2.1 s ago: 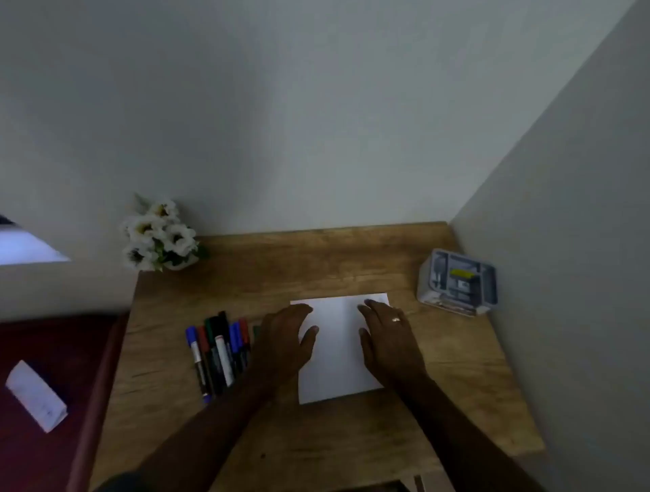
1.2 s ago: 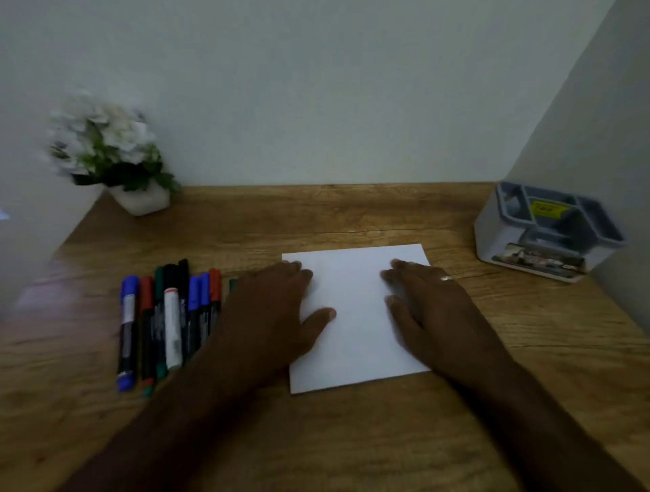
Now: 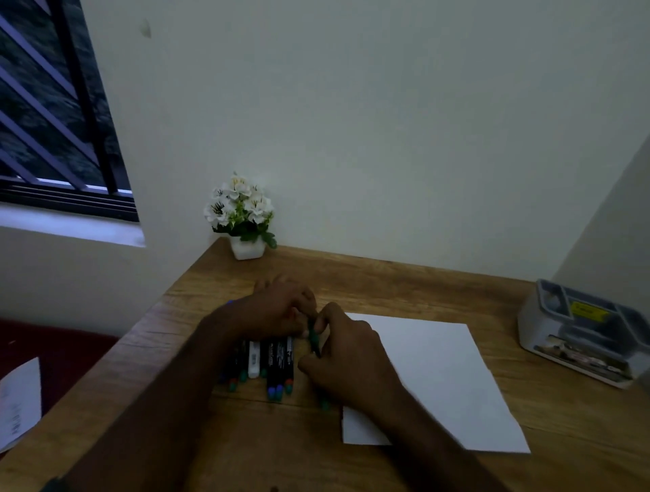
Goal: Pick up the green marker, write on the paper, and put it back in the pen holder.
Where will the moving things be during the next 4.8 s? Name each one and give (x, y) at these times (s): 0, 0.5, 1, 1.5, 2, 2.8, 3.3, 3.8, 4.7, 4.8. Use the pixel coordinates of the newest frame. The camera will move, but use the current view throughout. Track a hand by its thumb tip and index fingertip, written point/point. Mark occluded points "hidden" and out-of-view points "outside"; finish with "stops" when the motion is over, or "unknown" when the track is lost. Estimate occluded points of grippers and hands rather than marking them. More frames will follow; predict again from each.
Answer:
green marker: (317, 350) (380, 300) (390, 304) (403, 319) (411, 331) (394, 323) stops
green marker cap: (313, 334) (343, 308) (355, 317) (340, 312) (332, 314) stops
left hand: (310, 331)/(315, 329) (339, 306)/(340, 310) (349, 321)/(376, 314) (345, 317)/(341, 313) (346, 322)/(337, 300) stops
right hand: (300, 352)/(311, 328) (350, 293)/(352, 304) (369, 289)/(377, 310) (384, 306)/(368, 314) (383, 323)/(368, 331) (358, 318)/(360, 328) (356, 326)/(358, 333) (348, 319)/(360, 330) stops

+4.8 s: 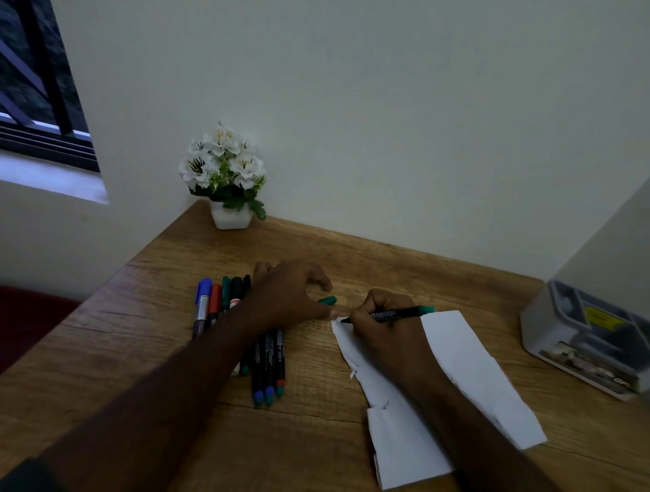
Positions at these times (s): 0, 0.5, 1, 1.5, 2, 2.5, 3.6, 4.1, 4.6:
right hand: (352, 310)/(359, 325) (354, 311)/(362, 326) (356, 309)/(361, 323) (356, 308)/(364, 323) (359, 308)/(366, 322) (361, 310)/(372, 324) (361, 310)/(371, 323) (362, 307)/(374, 321) (366, 307)/(378, 321)

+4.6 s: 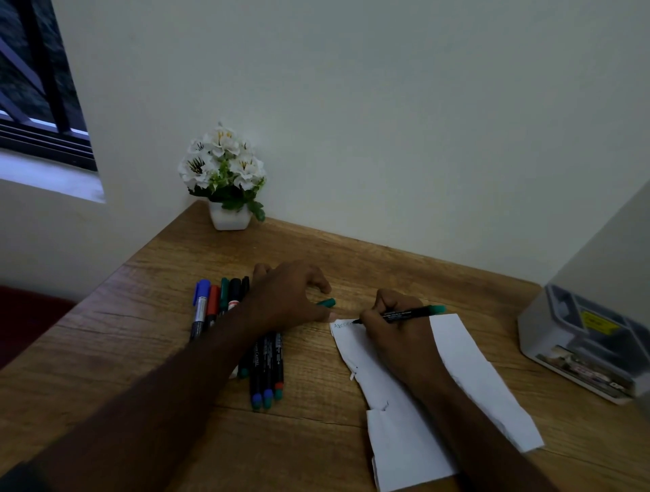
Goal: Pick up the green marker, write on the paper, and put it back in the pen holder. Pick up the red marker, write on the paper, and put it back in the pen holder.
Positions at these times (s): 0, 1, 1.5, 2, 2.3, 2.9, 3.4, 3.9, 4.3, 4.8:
green marker: (399, 314) (413, 309) (421, 309) (405, 302) (409, 304) (543, 258) outside outside outside outside
green marker cap: (326, 303) (327, 295) (348, 288) (350, 293) (358, 301) hidden hidden hidden hidden hidden
left hand: (339, 312)/(331, 284) (341, 294)/(338, 290) (354, 290)/(362, 285) (364, 293)/(374, 293) (368, 301)/(373, 304) (479, 321)/(471, 316) (610, 356)/(585, 338) (607, 359)/(591, 341) (478, 324)/(470, 321) (262, 305)/(267, 305)
right hand: (365, 309)/(377, 324) (376, 301)/(381, 310) (390, 296)/(390, 308) (376, 294)/(380, 306) (380, 298)/(385, 314) (555, 293)/(565, 279) outside outside (549, 325)/(544, 315) (281, 327)/(292, 329)

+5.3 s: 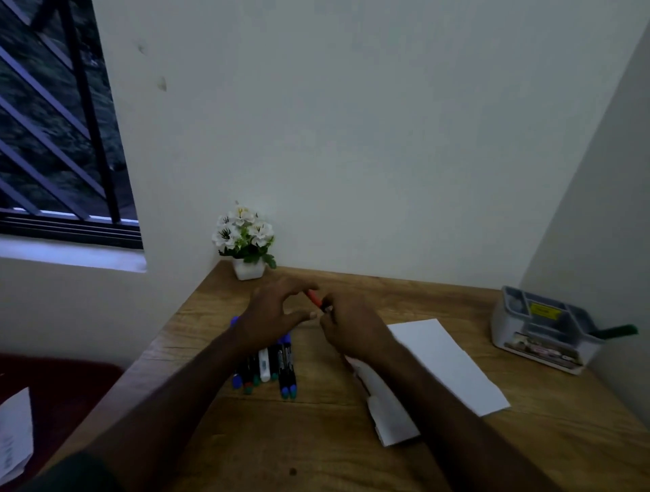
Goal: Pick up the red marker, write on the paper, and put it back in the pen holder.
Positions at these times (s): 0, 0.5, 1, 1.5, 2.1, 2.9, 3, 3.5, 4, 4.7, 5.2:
red marker: (326, 309) (382, 313) (373, 315) (385, 307) (397, 319) (387, 323) stops
red marker cap: (314, 298) (360, 315) (358, 321) (346, 329) (344, 339) stops
left hand: (318, 313)/(319, 289) (360, 314)/(366, 307) (361, 317)/(364, 316) (353, 326)/(351, 324) (353, 342)/(350, 317) (348, 338)/(349, 316) stops
right hand: (320, 310)/(320, 303) (370, 322)/(366, 314) (369, 321)/(367, 325) (389, 313)/(380, 310) (372, 330)/(372, 337) (366, 333)/(372, 345) (365, 335)/(372, 347) (366, 332)/(374, 343) (367, 333)/(374, 344) stops

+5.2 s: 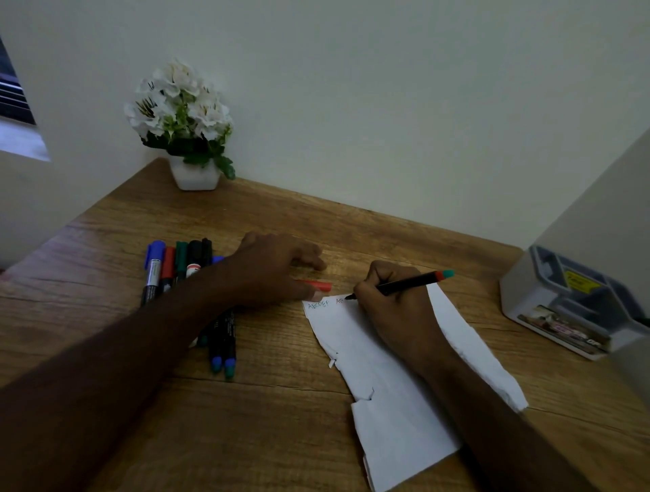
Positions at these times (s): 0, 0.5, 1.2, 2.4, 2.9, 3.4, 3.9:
red marker: (401, 285) (401, 284) (402, 283) (406, 283) (408, 281) (406, 282) (419, 274)
right hand: (358, 285)/(365, 300) (359, 285)/(368, 301) (359, 284)/(369, 300) (363, 285)/(375, 301) (365, 283)/(376, 297) (365, 284)/(376, 299) (375, 273)/(379, 283)

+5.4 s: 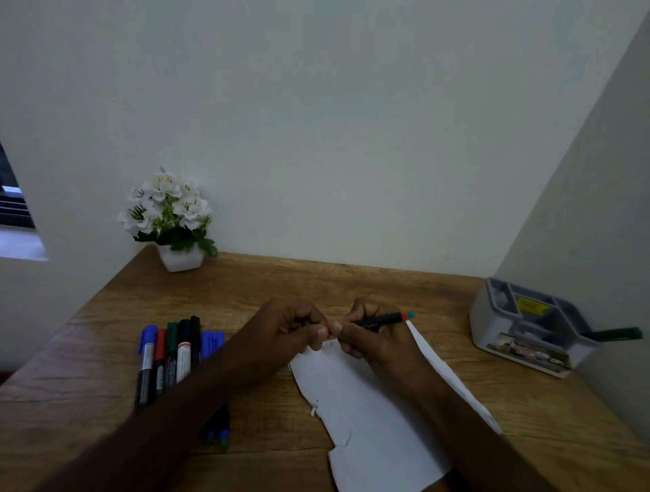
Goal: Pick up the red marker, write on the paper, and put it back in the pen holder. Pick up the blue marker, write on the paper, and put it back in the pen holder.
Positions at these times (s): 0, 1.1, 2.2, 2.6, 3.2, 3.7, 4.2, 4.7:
red marker: (366, 324) (631, 301) (593, 332) stops
thin blue marker: (222, 421) (222, 421) (222, 421) (222, 421) (234, 342) (346, 351) (368, 317) (412, 344)
blue marker cap: (220, 341) (220, 341) (220, 341) (220, 341) (236, 313) (328, 334) (320, 318) (312, 343)
left hand: (326, 328)/(327, 338) (516, 308)/(504, 308) (415, 310)/(406, 315) (207, 329)/(211, 335) (217, 321)/(221, 300) (318, 328)/(326, 329) (314, 314)/(315, 318) (322, 344)/(312, 332)
right hand: (334, 325)/(343, 335) outside (450, 313)/(450, 312) (241, 348)/(250, 345) (245, 332)/(247, 325) (341, 342)/(330, 331) (374, 322)/(348, 297) (363, 307)/(365, 326)

